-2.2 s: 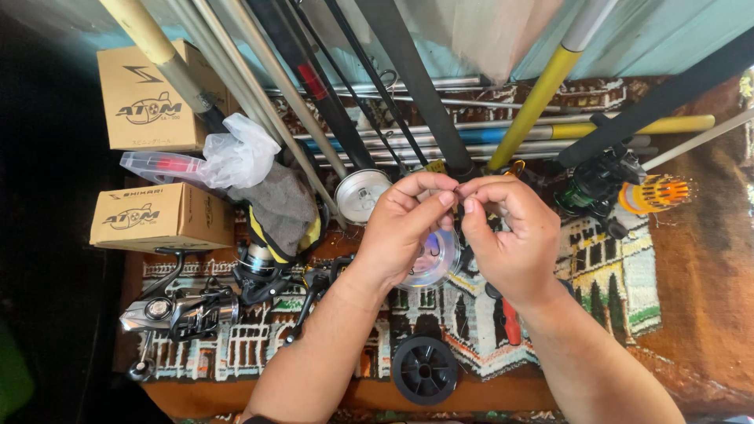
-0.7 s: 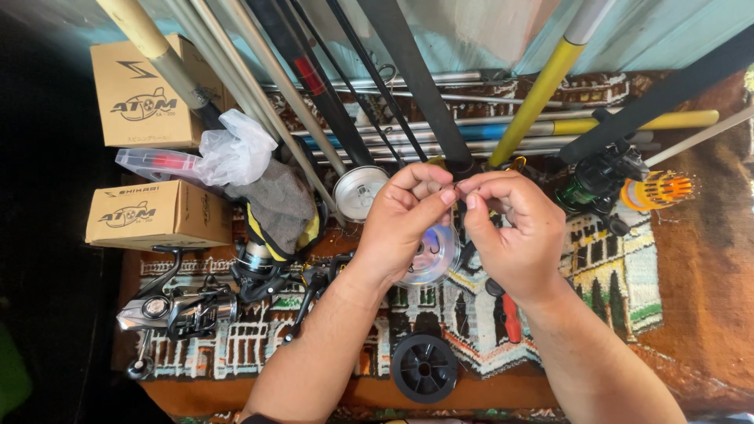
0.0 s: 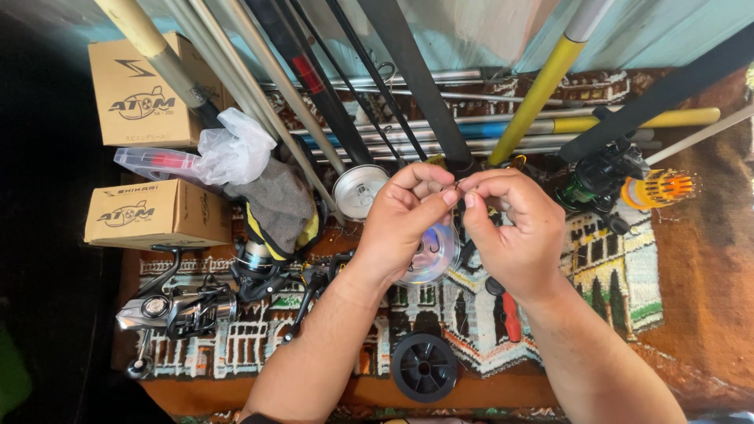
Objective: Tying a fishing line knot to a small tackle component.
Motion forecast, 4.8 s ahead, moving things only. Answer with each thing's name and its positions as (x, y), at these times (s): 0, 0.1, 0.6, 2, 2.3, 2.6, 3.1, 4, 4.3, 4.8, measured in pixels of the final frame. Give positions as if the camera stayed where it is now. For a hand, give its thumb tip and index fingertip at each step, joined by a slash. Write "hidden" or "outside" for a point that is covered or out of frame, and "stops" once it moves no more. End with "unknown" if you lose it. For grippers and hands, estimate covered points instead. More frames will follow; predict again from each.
thin fishing line: (459, 192) (459, 192) (457, 195) (461, 196) (464, 197) (464, 197) (462, 194) (461, 202) (463, 200) (470, 205)
small dark fishing hook: (456, 186) (456, 188) (455, 189) (459, 192) (461, 194) (461, 195) (458, 192) (458, 201) (461, 199) (455, 202)
left hand: (453, 195)/(449, 179) (453, 196)/(449, 179) (454, 196)/(448, 181) (456, 198)/(455, 182) (458, 202)/(454, 178) (459, 203)/(455, 179) (459, 204)/(450, 172) (466, 214)/(457, 175) (461, 208)/(459, 199) (448, 198)/(444, 202)
right hand: (469, 190)/(473, 198) (469, 190)/(471, 199) (465, 192)/(467, 200) (467, 194)/(469, 201) (474, 190)/(474, 202) (471, 192)/(475, 204) (469, 187)/(471, 197) (466, 199)/(457, 198) (475, 200)/(466, 198) (491, 187)/(484, 188)

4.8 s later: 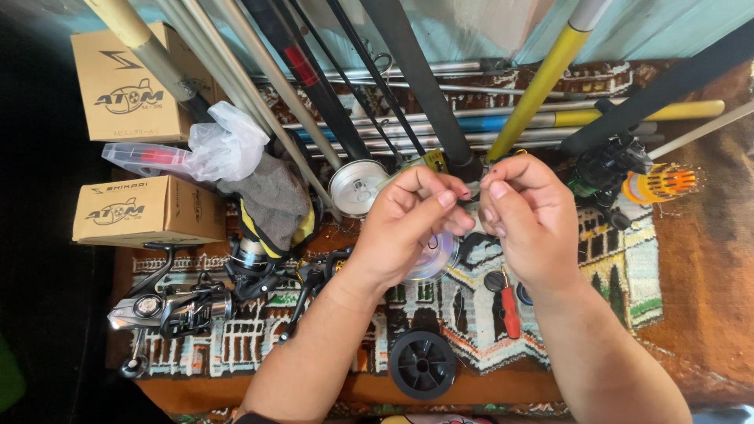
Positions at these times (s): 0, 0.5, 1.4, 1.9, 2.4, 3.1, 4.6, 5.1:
thin fishing line: (470, 199) (465, 198) (471, 196) (459, 189) stops
left hand: (448, 192)/(444, 196) (435, 188)/(434, 193) (441, 190)/(443, 197) (434, 182)/(437, 185) (432, 177)/(430, 187) (439, 180)/(435, 189) (449, 187)/(441, 194) (438, 183)/(436, 192)
right hand: (492, 181)/(485, 182) (492, 184)/(487, 181) (507, 183)/(508, 181) (465, 190)/(474, 191) (466, 190)/(470, 196) (465, 189)/(468, 194) (464, 190)/(462, 195) (471, 192)/(468, 195)

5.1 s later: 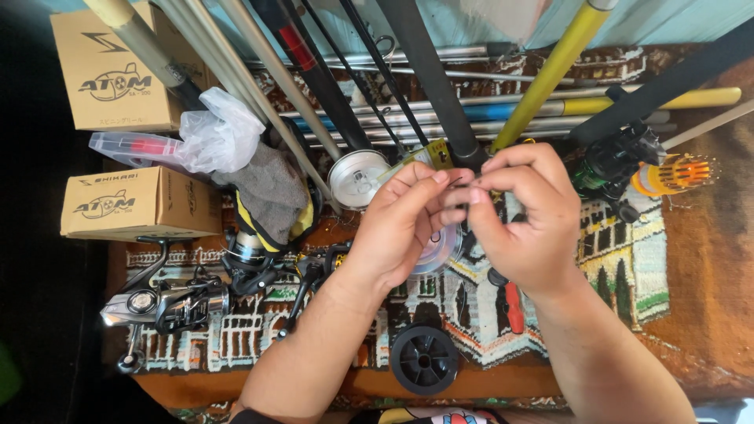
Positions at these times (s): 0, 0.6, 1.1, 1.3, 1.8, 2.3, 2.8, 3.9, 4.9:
thin fishing line: (465, 183) (480, 170) (466, 175) stops
right hand: (476, 184)/(473, 187) (575, 164)/(572, 163) (480, 192)/(488, 190) (479, 191)/(488, 189) (474, 193)/(482, 188) (471, 192)/(482, 185) (471, 188)/(479, 182) (463, 193)/(475, 195) (461, 193)/(474, 193)

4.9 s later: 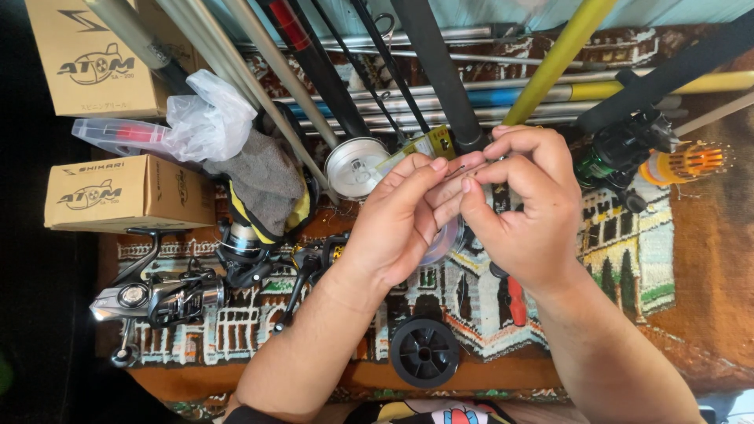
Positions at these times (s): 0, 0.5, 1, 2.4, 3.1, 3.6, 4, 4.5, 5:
right hand: (464, 186)/(478, 185) (465, 188)/(476, 185) (468, 187)/(482, 182) (468, 189)/(479, 182) (474, 182)/(482, 178) (467, 188)/(476, 183) (459, 190)/(468, 186) (474, 191)/(481, 187) (487, 189)/(491, 187)

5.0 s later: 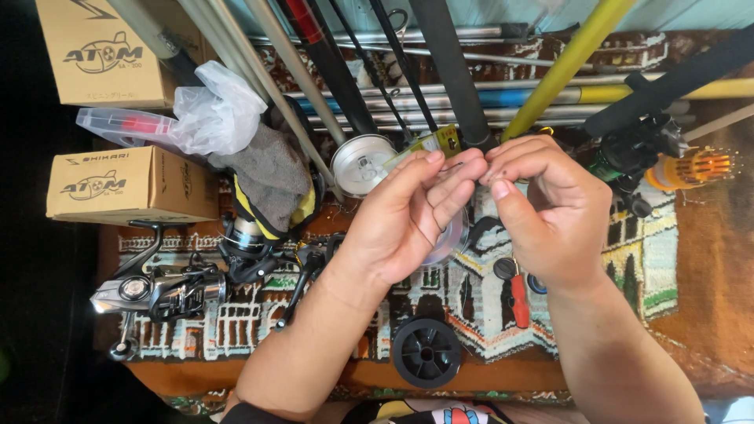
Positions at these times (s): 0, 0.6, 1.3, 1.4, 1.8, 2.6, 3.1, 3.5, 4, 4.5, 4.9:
thin fishing line: (470, 168) (475, 173) (475, 173) (475, 173) (476, 173) (479, 172) (476, 171) (472, 170) (473, 170) (474, 176) (483, 181)
small dark fishing hook: (450, 168) (462, 171) (464, 173) (464, 173) (467, 173) (471, 174) (471, 172) (468, 170) (468, 171) (469, 176) (480, 183)
left hand: (431, 162)/(436, 161) (446, 165)/(443, 179) (446, 170)/(439, 185) (447, 169)/(440, 185) (453, 172)/(447, 184) (457, 176)/(454, 184) (457, 178)/(453, 186) (454, 176)/(452, 184) (455, 180)/(452, 183) (461, 187)/(454, 187) (473, 194)/(463, 197)
right hand: (495, 188)/(500, 186) (481, 192)/(490, 185) (476, 190)/(488, 186) (477, 188)/(489, 186) (477, 185)/(489, 185) (479, 186)/(490, 184) (474, 183)/(485, 176) (474, 175)/(485, 171) (473, 176)/(487, 168) (469, 187)/(474, 158) (482, 191)/(484, 180)

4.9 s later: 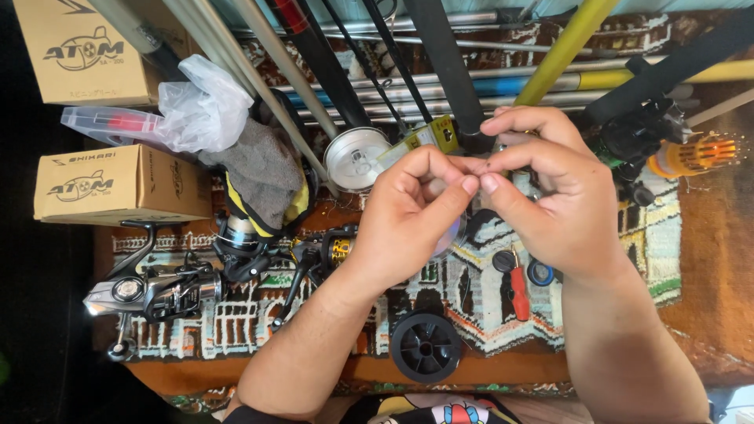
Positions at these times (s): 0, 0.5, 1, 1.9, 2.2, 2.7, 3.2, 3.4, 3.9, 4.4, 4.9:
thin fishing line: (481, 175) (488, 177) (490, 176) (492, 183) (488, 180) (482, 175) (502, 179) (500, 185) (473, 193) (471, 188) (467, 190)
small dark fishing hook: (477, 178) (479, 183) (477, 183) (471, 189) (463, 174) (461, 174) (488, 203) (495, 218) (459, 190) (453, 186) (453, 187)
left hand: (470, 190)/(459, 192) (458, 184)/(458, 187) (461, 183)/(453, 189) (458, 194)/(447, 196) (467, 188)/(454, 191) (455, 185)/(448, 187) (480, 201)/(469, 206) (486, 219)/(474, 222) (449, 183)/(443, 189) (440, 183)/(432, 186) (440, 187)/(431, 188)
right hand: (480, 186)/(482, 175) (500, 170)/(503, 165) (501, 169)/(506, 168) (516, 174)/(516, 171) (516, 177)/(516, 174) (506, 171)/(505, 168) (527, 160)/(528, 153) (516, 163)/(517, 156) (534, 168)/(514, 108) (509, 170)/(516, 124) (491, 188)/(469, 169)

